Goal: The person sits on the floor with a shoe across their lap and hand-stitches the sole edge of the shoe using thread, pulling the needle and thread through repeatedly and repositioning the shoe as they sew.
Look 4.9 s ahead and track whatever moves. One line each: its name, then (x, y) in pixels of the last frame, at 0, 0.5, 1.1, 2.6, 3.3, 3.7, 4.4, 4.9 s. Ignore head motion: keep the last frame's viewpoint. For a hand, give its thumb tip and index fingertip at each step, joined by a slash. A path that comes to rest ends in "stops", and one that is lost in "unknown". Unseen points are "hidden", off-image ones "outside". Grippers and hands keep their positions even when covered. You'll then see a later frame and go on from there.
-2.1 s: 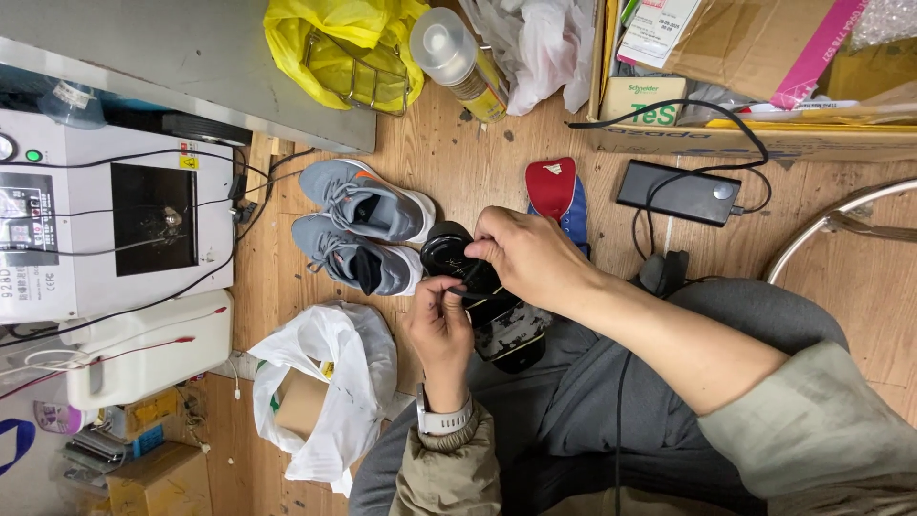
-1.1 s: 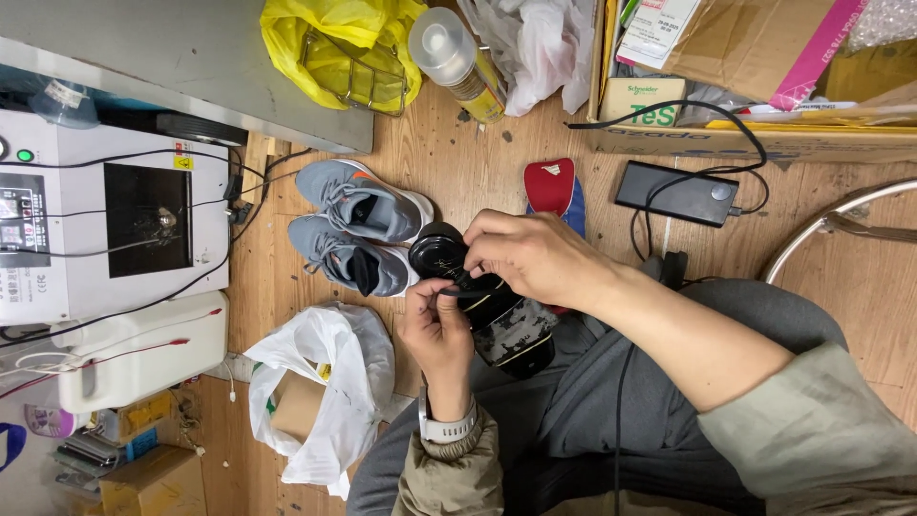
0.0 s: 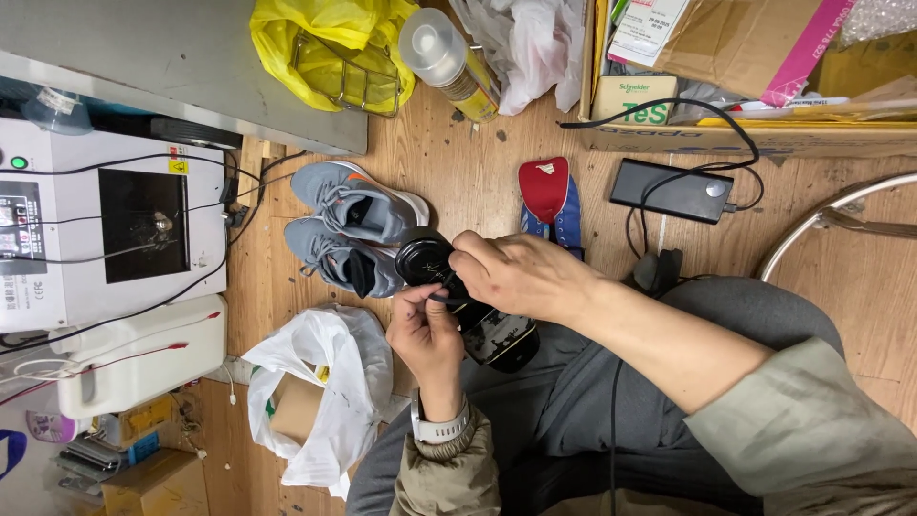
left hand: (437, 285)/(439, 289) (422, 287)/(423, 286) (406, 293)/(415, 289) (414, 282)/(422, 287) (421, 284)/(409, 274) stops
right hand: (468, 260)/(469, 263) (459, 266)/(454, 254) (466, 242)/(445, 214) (467, 285)/(436, 233) (467, 277)/(447, 232) (464, 276)/(448, 241) (465, 269)/(450, 241) (467, 269)/(452, 241)

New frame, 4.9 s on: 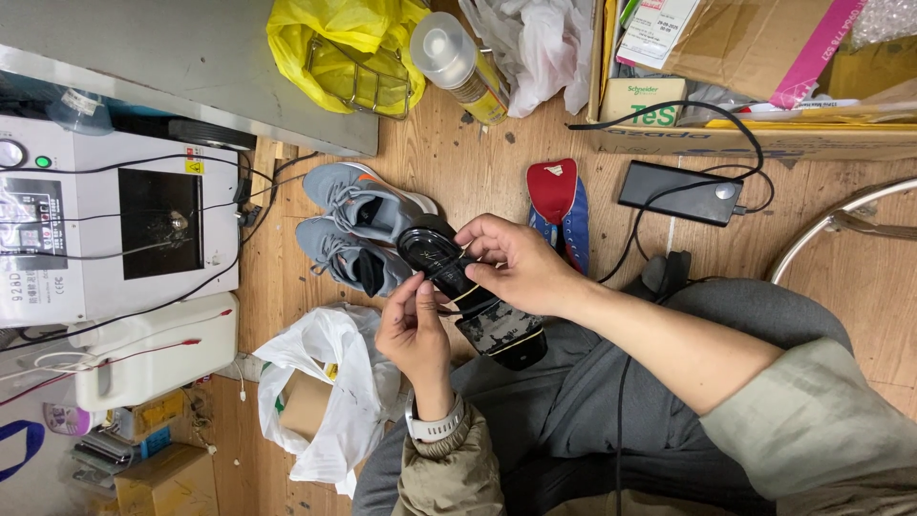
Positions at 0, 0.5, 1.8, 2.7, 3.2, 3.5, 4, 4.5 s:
black sandal with camouflage strap: (473, 298) (473, 292) (483, 284) (523, 190) (477, 263) (469, 291) (470, 300) (476, 300)
long black cord: (646, 202) (636, 205) (627, 215) (348, 300) (413, 317) (376, 316) stops
left hand: (427, 283)/(420, 273) (429, 280)/(424, 269) (444, 274)/(436, 262) (244, 421)/(231, 406) (371, 367)/(334, 331) (443, 287)/(403, 249) (444, 288)/(433, 269) (445, 291)/(436, 274)
right hand: (473, 269)/(458, 242) (476, 265)/(463, 238) (484, 253)/(480, 223) (552, 170)/(564, 135) (496, 230)/(488, 199) (470, 261)/(465, 227) (472, 272)/(461, 242) (475, 272)/(463, 245)

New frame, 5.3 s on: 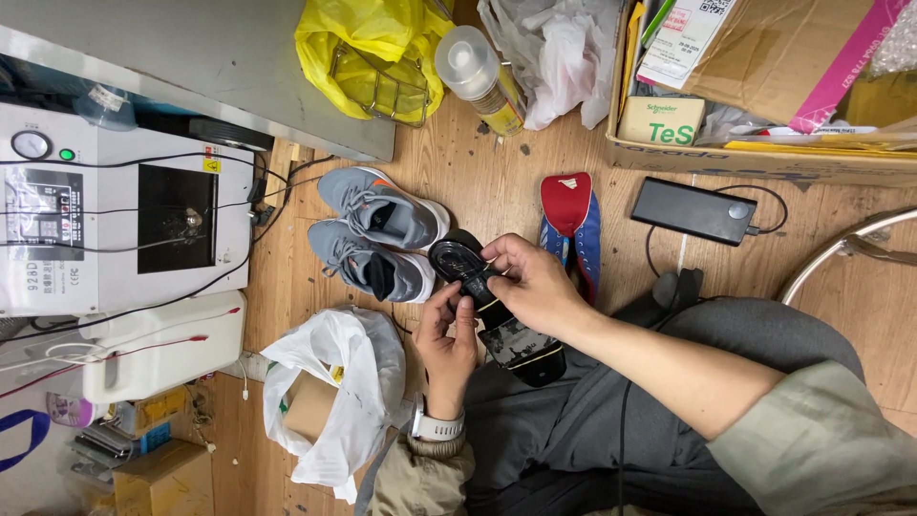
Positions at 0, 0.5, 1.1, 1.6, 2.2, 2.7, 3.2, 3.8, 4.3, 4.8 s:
black sandal with camouflage strap: (496, 311) (498, 312) (488, 320) (483, 328) (486, 335) (484, 328) stops
long black cord: (400, 324) (399, 328) (393, 332) (395, 329) (398, 326) (436, 313) (451, 288) (396, 321) stops
left hand: (466, 301)/(458, 283) (468, 302)/(462, 284) (463, 299)/(454, 274) (460, 298)/(455, 288) (461, 293)/(460, 300) (457, 296)/(435, 287) (435, 300)/(432, 291) (451, 298)/(444, 282) (447, 299)/(436, 282) (454, 297)/(459, 284)
right hand: (494, 284)/(484, 260) (496, 283)/(487, 262) (489, 289)/(477, 262) (479, 301)/(469, 274) (478, 311)/(467, 286) (477, 301)/(467, 282) (478, 295)/(472, 252) (471, 285)/(456, 236) (477, 278)/(456, 236) (479, 277)/(457, 238)

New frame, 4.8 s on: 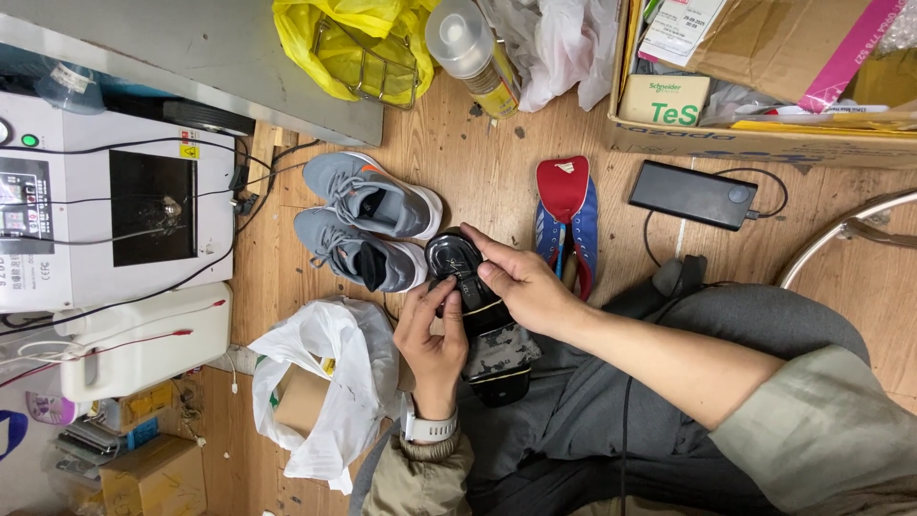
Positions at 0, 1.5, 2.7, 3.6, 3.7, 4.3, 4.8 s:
right hand: (478, 267)/(454, 226) (478, 275)/(456, 231) (483, 273)/(455, 233) (488, 290)/(452, 239) stops

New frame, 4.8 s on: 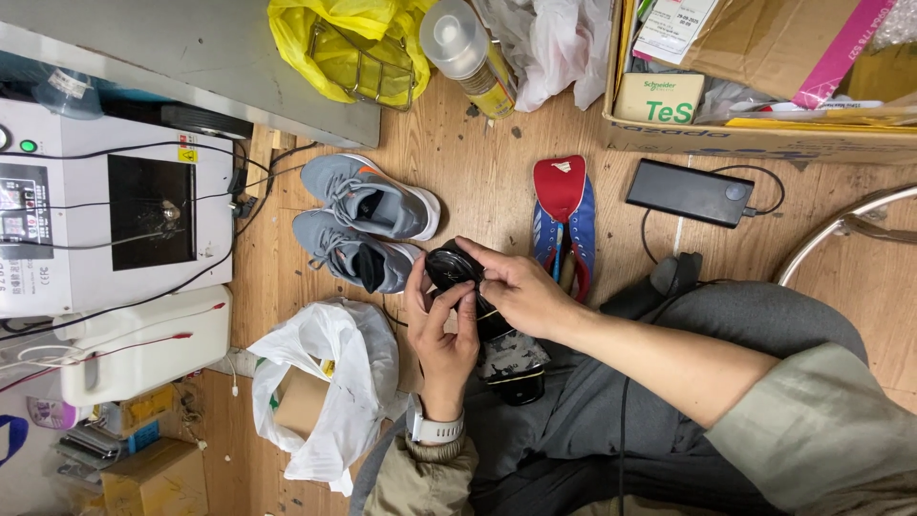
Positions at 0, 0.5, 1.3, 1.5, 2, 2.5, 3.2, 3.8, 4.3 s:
black sandal with camouflage strap: (490, 324) (493, 318) (486, 321) (484, 320) (486, 323) (488, 294) (495, 294) (489, 303) (490, 302)
long black cord: (393, 317) (391, 344) (393, 341) (395, 343) (397, 342) stops
left hand: (467, 291)/(473, 283) (473, 284)/(473, 273) (464, 288)/(463, 294) (462, 287)/(463, 292) (468, 285)/(466, 289) (451, 286)/(455, 286) (473, 289)/(481, 308) (463, 287)/(451, 273) (455, 287)/(455, 284)
right hand: (488, 289)/(456, 242) (499, 278)/(476, 236) (491, 293)/(467, 236) (491, 290)/(465, 237) (492, 297)/(457, 231) (505, 279)/(478, 203) (481, 259)/(477, 204) (484, 257)/(465, 216) (479, 261)/(460, 219)

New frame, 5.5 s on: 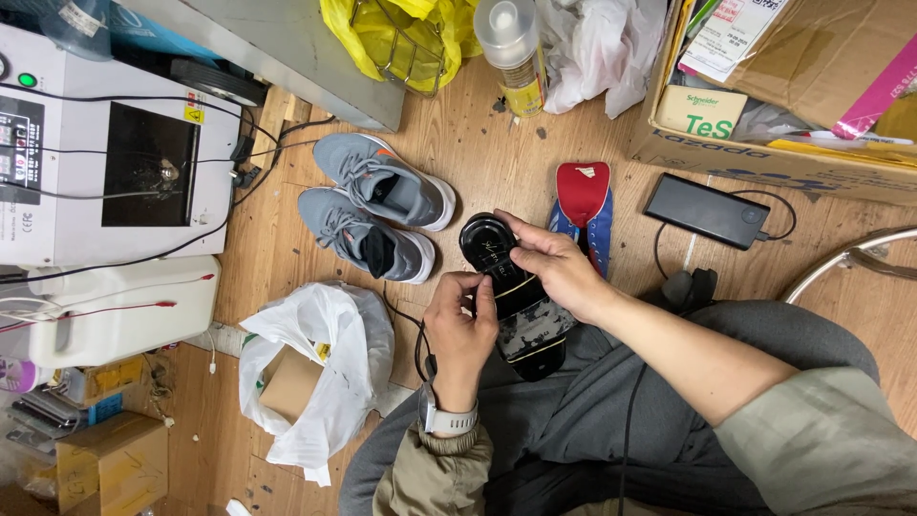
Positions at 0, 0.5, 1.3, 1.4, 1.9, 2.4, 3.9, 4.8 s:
left hand: (484, 279)/(482, 283) (486, 279)/(484, 283) (495, 280)/(493, 283) (497, 279)/(494, 283) (500, 279)/(499, 285) (503, 280)/(501, 284) (497, 269)/(483, 260) (468, 277)/(478, 277)
right hand: (502, 252)/(485, 208) (509, 251)/(490, 208) (510, 248)/(495, 209) (509, 247)/(493, 211) (512, 250)/(498, 213) (511, 251)/(497, 213) (515, 251)/(509, 208) (510, 277)/(488, 224)

